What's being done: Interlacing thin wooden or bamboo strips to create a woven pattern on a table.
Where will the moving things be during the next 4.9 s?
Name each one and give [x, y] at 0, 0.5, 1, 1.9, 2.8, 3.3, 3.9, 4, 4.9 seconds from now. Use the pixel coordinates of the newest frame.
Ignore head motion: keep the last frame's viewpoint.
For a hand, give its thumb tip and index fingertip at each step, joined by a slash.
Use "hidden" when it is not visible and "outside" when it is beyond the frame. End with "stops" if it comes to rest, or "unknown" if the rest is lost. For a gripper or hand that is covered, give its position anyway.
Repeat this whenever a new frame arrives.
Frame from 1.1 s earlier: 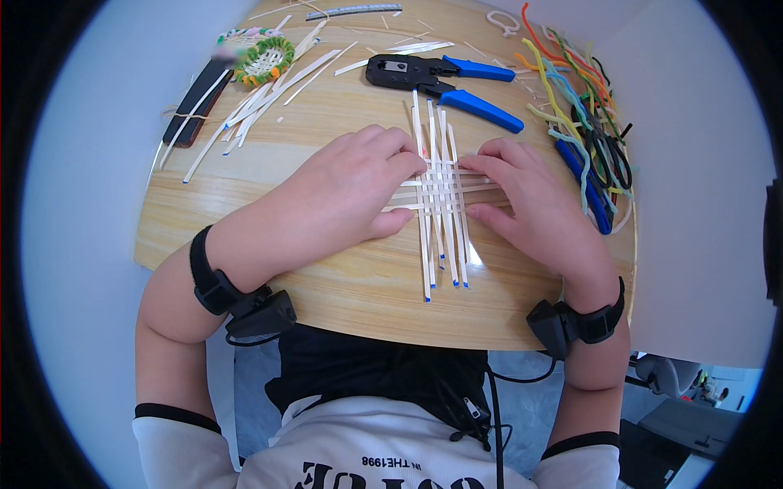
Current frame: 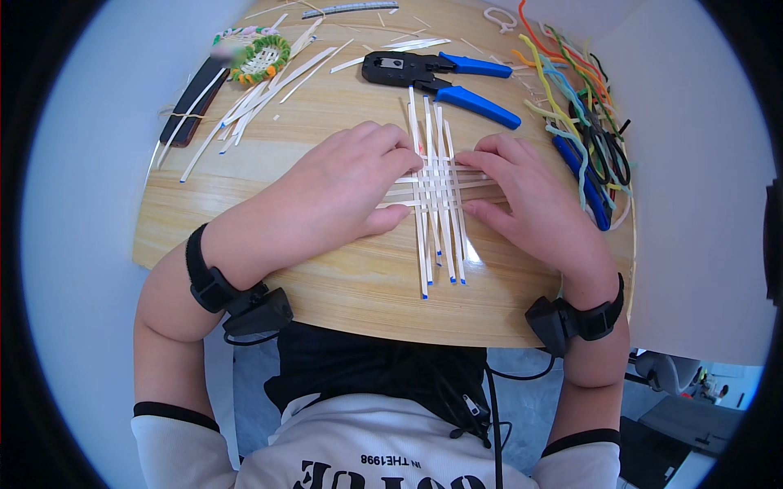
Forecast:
thin bamboo strip with blue tip: hidden hidden hidden hidden hidden hidden [521, 80] [527, 80] [454, 179]
yellow pipe cleaner: [546, 89] [546, 89] [546, 89] [546, 89] [538, 76] [555, 78] [537, 75] [534, 72] [537, 99]
left hand: [393, 210]/[411, 167] [394, 208]/[409, 167] [392, 209]/[410, 167] [386, 149]/[387, 136] [487, 72]/[479, 66] [497, 69]/[490, 61] [511, 66]/[495, 63] [515, 71]/[503, 74] [395, 240]/[425, 197]
right hand: [473, 205]/[468, 162] [473, 206]/[468, 163] [473, 206]/[466, 162] [467, 185]/[471, 156] [537, 90]/[536, 105] [549, 88]/[547, 102] [550, 85]/[546, 89] [543, 84]/[540, 80] [458, 181]/[458, 181]

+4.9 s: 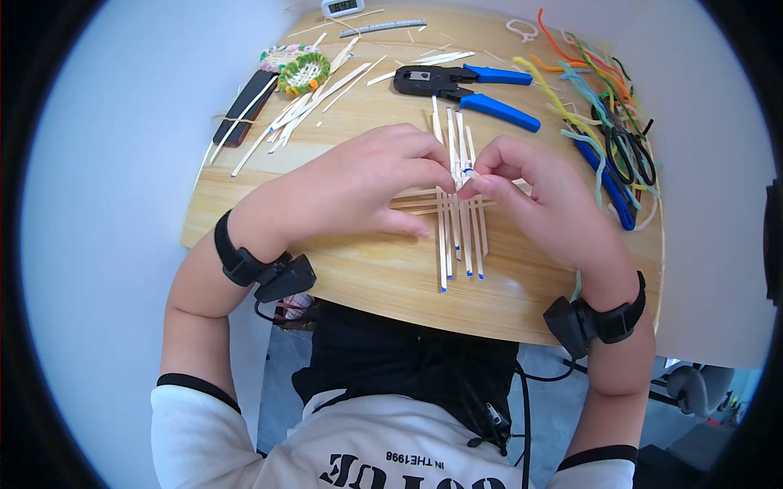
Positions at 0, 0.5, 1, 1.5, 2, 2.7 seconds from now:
thin bamboo strip with blue tip: [472, 176] [487, 167] [494, 159] [488, 180] [479, 221] [492, 218]
left hand: [421, 233]/[448, 193] [437, 232]/[453, 197] [437, 219]/[456, 207] stops
right hand: [475, 177]/[477, 178] [483, 174]/[484, 178] [496, 165]/[485, 163] [488, 181]/[481, 181] [485, 223]/[469, 219] [476, 221]/[466, 212]

